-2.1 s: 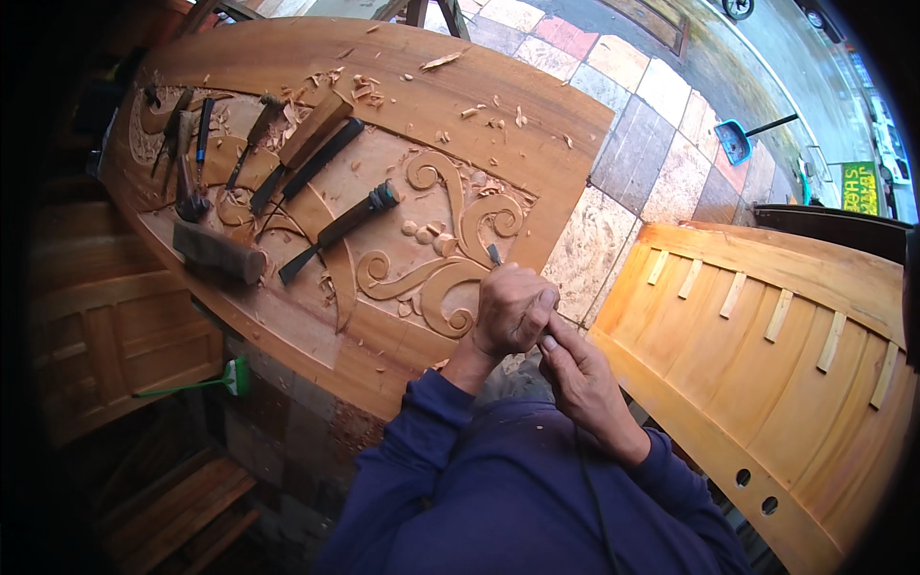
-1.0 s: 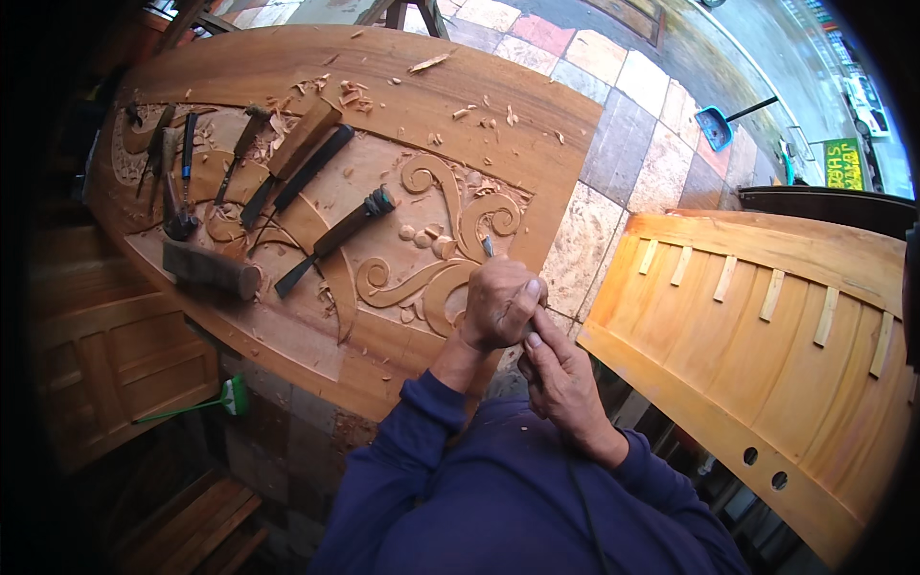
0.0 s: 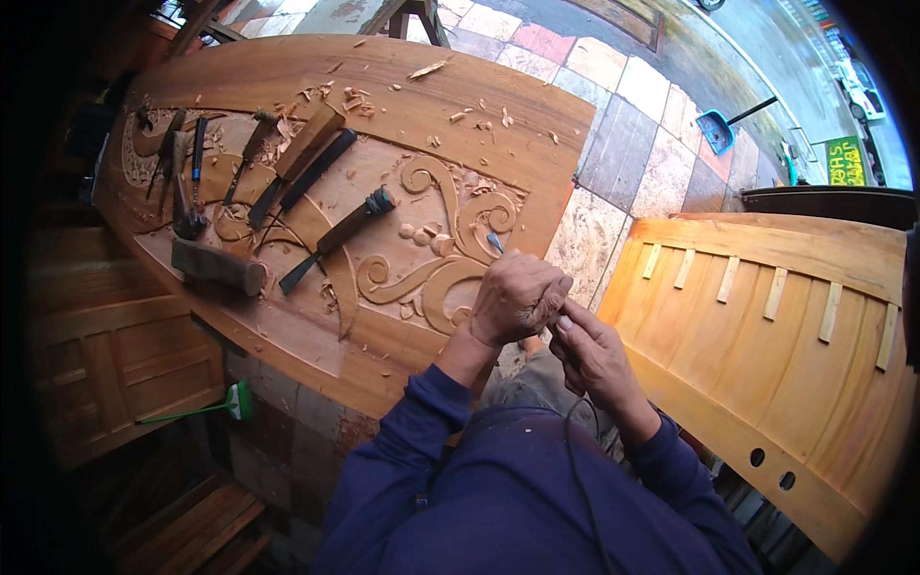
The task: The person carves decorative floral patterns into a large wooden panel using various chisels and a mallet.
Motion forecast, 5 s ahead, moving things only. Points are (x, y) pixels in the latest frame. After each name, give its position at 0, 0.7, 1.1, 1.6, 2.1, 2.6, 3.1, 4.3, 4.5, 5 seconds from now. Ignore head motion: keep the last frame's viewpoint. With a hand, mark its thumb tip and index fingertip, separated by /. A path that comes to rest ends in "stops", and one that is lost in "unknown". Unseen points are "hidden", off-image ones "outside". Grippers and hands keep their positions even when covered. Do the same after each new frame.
wooden-handled carving gouge: (546, 299) (532, 284) (549, 295) (515, 308) (550, 292) (556, 224) (565, 291) (545, 186) (535, 185) (541, 216)
left hand: (569, 280)/(548, 293) (553, 257)/(535, 283) (556, 247)/(537, 274) (528, 295)/(518, 297) (561, 259)/(545, 276) (559, 247)/(554, 208) (578, 290)/(572, 267) (431, 259)/(432, 240) (428, 259)/(430, 237) (420, 258)/(424, 235)
right hand: (563, 323)/(543, 298) (548, 315)/(533, 288) (619, 301)/(585, 296) (542, 353)/(534, 309) (569, 313)/(554, 285) (580, 234)/(562, 222) (588, 312)/(574, 292) (649, 189)/(533, 156) (635, 190)/(523, 158) (625, 246)/(541, 195)

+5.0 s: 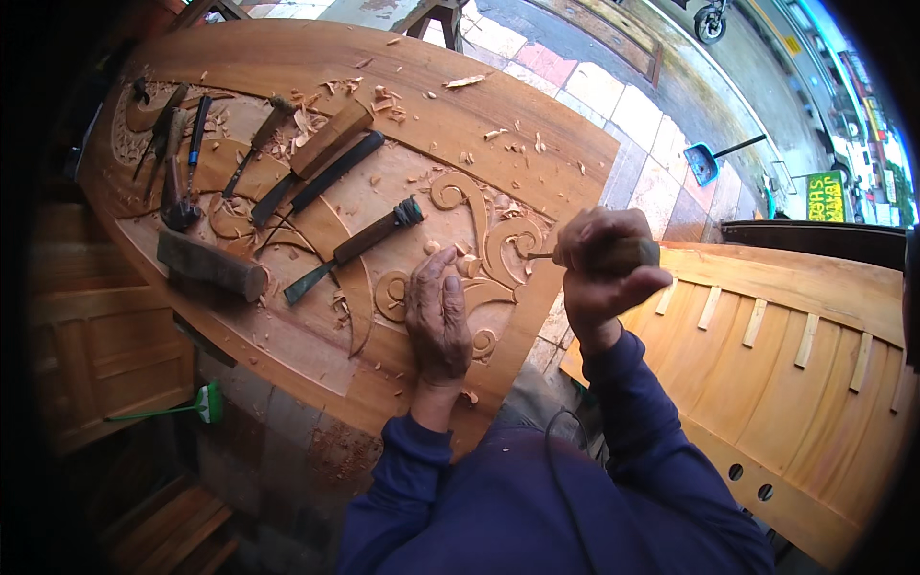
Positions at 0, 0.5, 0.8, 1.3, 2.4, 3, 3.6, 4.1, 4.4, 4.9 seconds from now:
wooden-handled carving gouge: (597, 253) (610, 301) (578, 338) (535, 356) (494, 347) (488, 341) (504, 340) (506, 351) (513, 351) (554, 344)
left hand: (450, 277)/(453, 253) (449, 270)/(446, 246) (449, 261)/(443, 238) (482, 293)/(478, 267) (529, 333)/(504, 339) (520, 330)/(496, 337) (535, 333)/(513, 338) (542, 346)/(513, 346) (545, 359)/(532, 350) (554, 360)/(561, 345)
right hand: (676, 290)/(592, 230) (656, 342)/(639, 285) (577, 385)/(607, 362) (540, 392)/(541, 361) (480, 362)/(497, 332) (469, 358)/(490, 332) (488, 364)/(503, 341) (496, 378)/(507, 349) (511, 378)/(516, 350) (564, 372)/(557, 349)

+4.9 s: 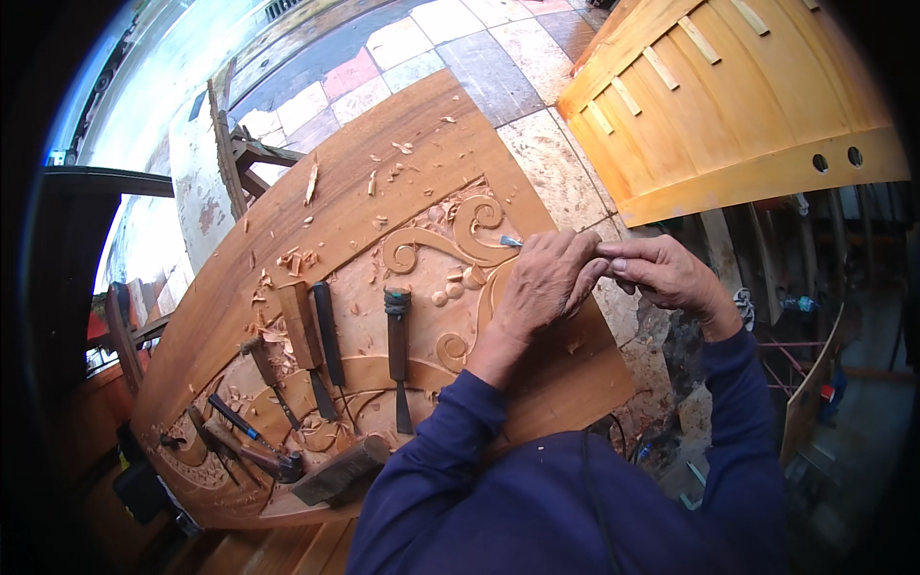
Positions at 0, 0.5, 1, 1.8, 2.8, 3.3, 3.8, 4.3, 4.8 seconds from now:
wooden-handled carving gouge: (586, 254) (573, 263) (575, 273) (564, 264) (572, 274) (568, 282) (567, 282) (554, 298) (537, 279)
left hand: (600, 265)/(592, 249) (585, 252)/(575, 251) (576, 249)/(569, 257) (570, 239)/(558, 244) (574, 250)/(565, 264) (575, 279)/(566, 261) (539, 300)/(540, 264) (533, 304)/(542, 265) (534, 296)/(526, 252)
right hand: (617, 264)/(594, 254) (598, 270)/(574, 261) (598, 276)/(571, 263) (589, 271)/(564, 252) (600, 284)/(574, 264) (589, 308)/(569, 282) (596, 300)/(577, 281) (566, 328)/(554, 294) (557, 309)/(549, 270)

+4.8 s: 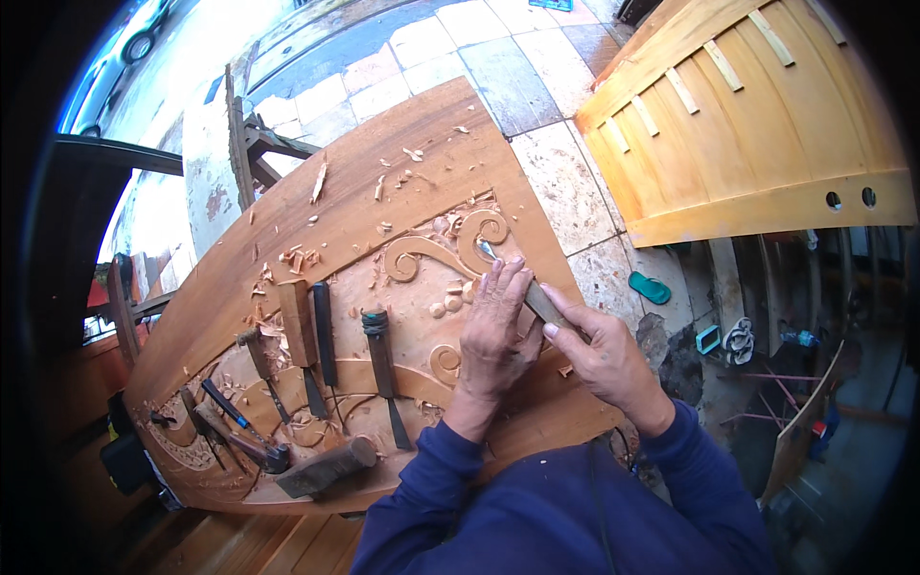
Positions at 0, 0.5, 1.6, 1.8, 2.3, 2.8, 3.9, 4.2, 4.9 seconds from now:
wooden-handled carving gouge: (538, 300) (547, 315) (543, 308) (539, 309) (514, 319) (487, 321) (443, 369) (461, 350) (490, 338)
left hand: (533, 316)/(529, 272) (529, 313)/(533, 273) (530, 311)/(530, 269) (525, 314)/(528, 273) (510, 326)/(510, 282) (486, 316)/(492, 281) (396, 382)/(389, 326) (362, 406)/(402, 338) (466, 412)/(447, 337)
right hand: (555, 333)/(551, 292) (616, 342)/(599, 330) (561, 331)/(549, 296) (565, 339)/(554, 304) (520, 355)/(519, 314) (481, 353)/(493, 313) (435, 414)/(422, 349) (466, 435)/(454, 375) (514, 424)/(492, 364)

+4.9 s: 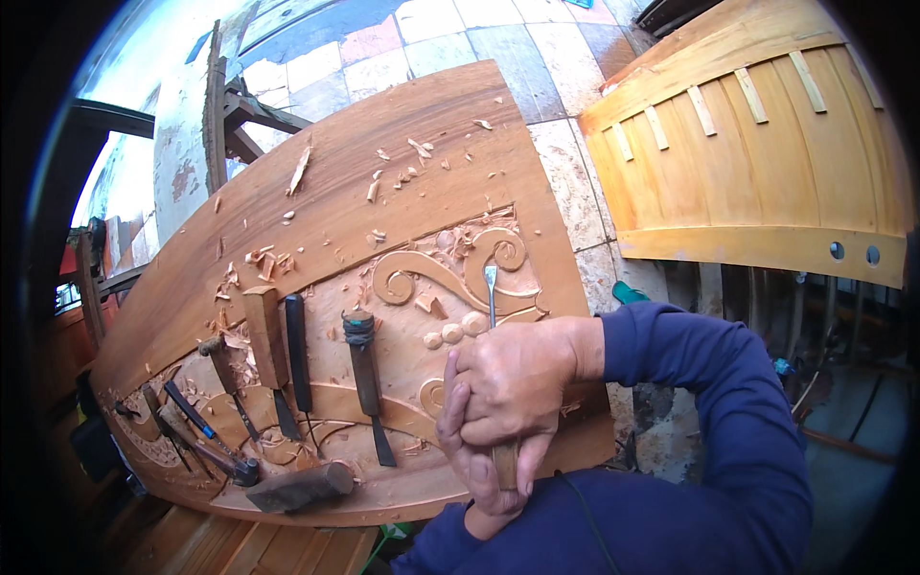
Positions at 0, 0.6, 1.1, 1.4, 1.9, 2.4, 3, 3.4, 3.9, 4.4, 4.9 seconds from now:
wooden-handled carving gouge: (499, 381) (467, 370) (431, 355) (470, 391) (459, 368) (540, 416) (575, 357) (560, 357) (588, 306) (614, 351) (598, 342)
left hand: (473, 470)/(450, 378) (409, 458)/(419, 370) (357, 402)/(402, 339) (385, 475)/(437, 389) (388, 433)/(422, 362) (479, 472)/(462, 371) (612, 348)/(581, 353) (591, 345)/(565, 347) (609, 310)/(597, 298) (542, 417)/(551, 389) (489, 424)/(469, 399)
right hand: (518, 473)/(497, 405) (468, 475)/(458, 406) (404, 438)/(425, 372) (460, 467)/(462, 420) (446, 464)/(440, 401) (510, 486)/(504, 436) (597, 392)/(587, 378) (579, 392)/(565, 362) (621, 332)/(601, 305) (598, 396)/(607, 350) (589, 387)/(588, 351)

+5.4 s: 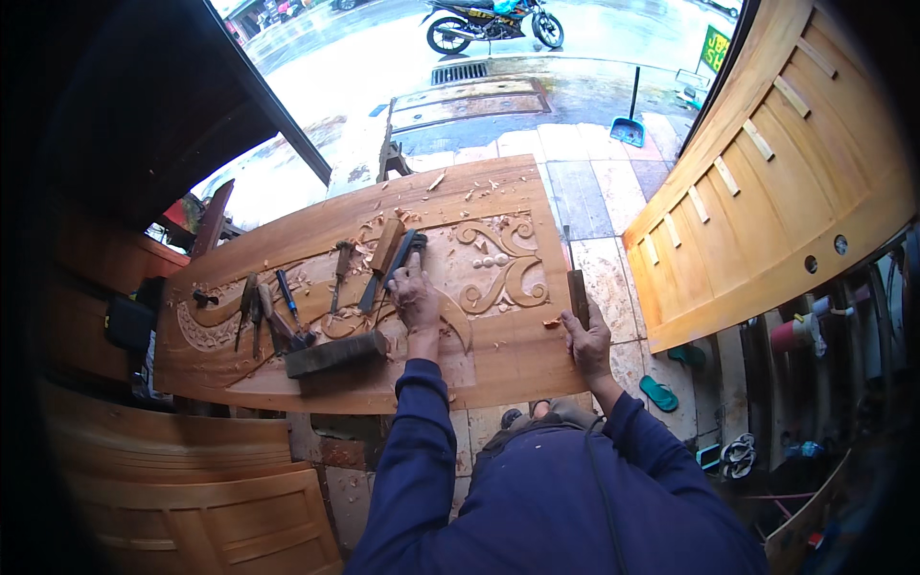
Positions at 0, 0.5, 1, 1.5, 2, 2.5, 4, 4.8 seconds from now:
wooden-handled carving gouge: (576, 287) (569, 290) (587, 303) (573, 256) (561, 244) (560, 246) (551, 226) (558, 232)
left hand: (428, 275)/(418, 253) (460, 310)/(448, 290) (604, 287)/(587, 299) (574, 235)/(573, 252) (556, 226)/(563, 239) (551, 228)/(559, 240) (535, 215)/(547, 224) (552, 222)/(556, 228)
right hand: (565, 314)/(571, 296) (562, 320)/(567, 298) (606, 318)/(595, 315) (596, 255)/(580, 258) (577, 232)/(565, 242) (573, 235)/(566, 246) (562, 211)/(549, 218) (567, 221)/(560, 230)

